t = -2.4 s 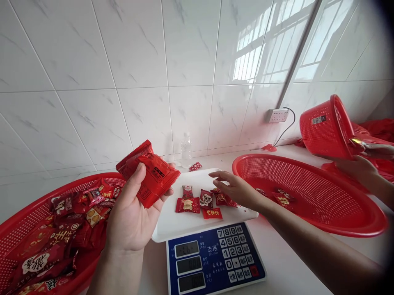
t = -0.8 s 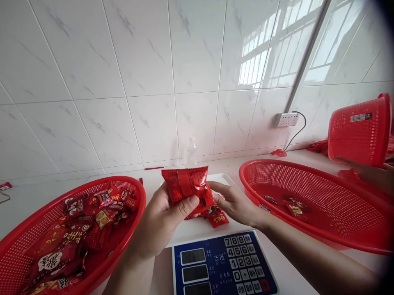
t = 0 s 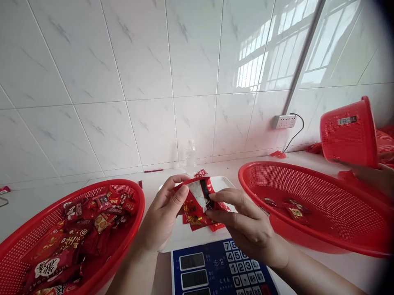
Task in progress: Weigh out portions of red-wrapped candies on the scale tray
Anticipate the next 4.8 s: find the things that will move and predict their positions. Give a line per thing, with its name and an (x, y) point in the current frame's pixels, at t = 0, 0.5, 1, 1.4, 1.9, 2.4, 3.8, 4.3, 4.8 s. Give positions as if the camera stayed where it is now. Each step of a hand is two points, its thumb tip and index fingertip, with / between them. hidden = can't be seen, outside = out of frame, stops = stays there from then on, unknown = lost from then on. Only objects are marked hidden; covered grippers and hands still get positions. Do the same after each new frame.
large red snack packet with gold and white print: (199, 202) (208, 189) (211, 187) (209, 194) (198, 192) (203, 190) (219, 171) (172, 176) (167, 179)
bunch of small red candies: (212, 223) (212, 223) (212, 223) (212, 223) (212, 223) (212, 223) (211, 209) (207, 208) (196, 204)
left hand: (186, 182)/(192, 180) (197, 193)/(189, 179) (208, 195)/(206, 191) (208, 198)/(210, 195) (197, 187)/(199, 187) (204, 193)/(203, 188) (200, 205)/(195, 198) (166, 171)/(172, 167) (158, 171)/(165, 176)
right hand: (224, 214)/(209, 217) (207, 193)/(196, 190) (214, 186)/(209, 190) (213, 192)/(207, 187) (209, 186)/(210, 193) (206, 191)/(201, 195) (221, 176)/(219, 158) (208, 204)/(202, 181) (208, 210)/(202, 205)

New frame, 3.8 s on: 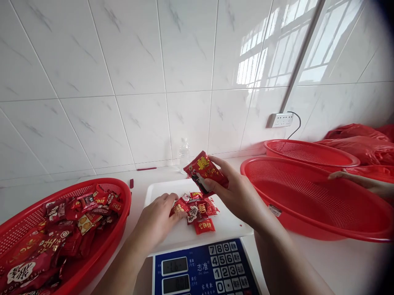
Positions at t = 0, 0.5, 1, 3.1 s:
large red snack packet with gold and white print: (205, 173) (151, 178) (142, 183) (157, 192)
bunch of small red candies: (197, 211) (190, 211) (182, 206) hidden
left hand: (185, 208)/(182, 200) (143, 173)/(153, 168) (130, 174)/(141, 179) (147, 180)/(159, 178)
right hand: (206, 179)/(206, 158) (191, 208)/(188, 183) (194, 212)/(189, 207) (179, 203)/(185, 199)

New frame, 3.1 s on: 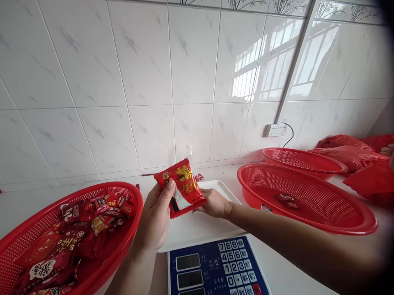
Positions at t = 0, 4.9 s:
large red snack packet with gold and white print: (180, 188) (221, 216)
left hand: (173, 178)/(181, 176) (147, 197)/(143, 194)
right hand: (190, 203)/(194, 200) (242, 193)/(231, 174)

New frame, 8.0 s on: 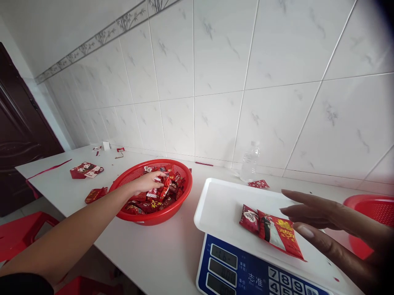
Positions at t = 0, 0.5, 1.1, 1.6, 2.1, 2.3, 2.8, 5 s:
large red snack packet with gold and white print: (280, 234) (280, 234) (280, 234) (280, 234) (280, 234) (288, 230) (309, 212) hidden
small dark red candy with white label: (249, 219) (249, 219) (249, 219) (258, 213) hidden hidden hidden hidden
plain-backed red snack packet: (165, 188) (175, 180) (237, 220) (235, 216) (232, 212) stops
red wafer packet with checkered ends: (153, 193) (163, 186) hidden hidden hidden hidden hidden (260, 227)
left hand: (164, 187)/(167, 177) (176, 178)/(178, 171) (248, 221)/(244, 216) (272, 221)/(265, 213) unknown

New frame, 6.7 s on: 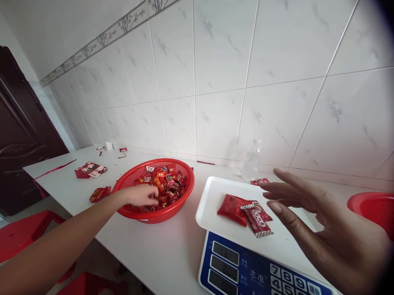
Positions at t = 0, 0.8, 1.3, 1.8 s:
left hand: (157, 198)/(159, 196) (171, 185)/(163, 190) (170, 209)/(181, 199) unknown
right hand: (274, 206)/(274, 170) (280, 205)/(267, 181) (279, 206)/(265, 184) (272, 206)/(259, 186)

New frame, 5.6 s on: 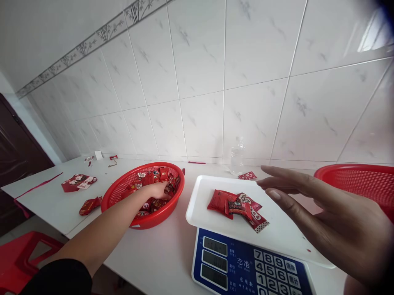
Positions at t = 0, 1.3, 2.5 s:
left hand: (171, 195)/(170, 190) (170, 205)/(171, 198) (168, 183)/(159, 181)
right hand: (272, 192)/(263, 171) (259, 192)/(247, 173) (264, 189)/(254, 172)

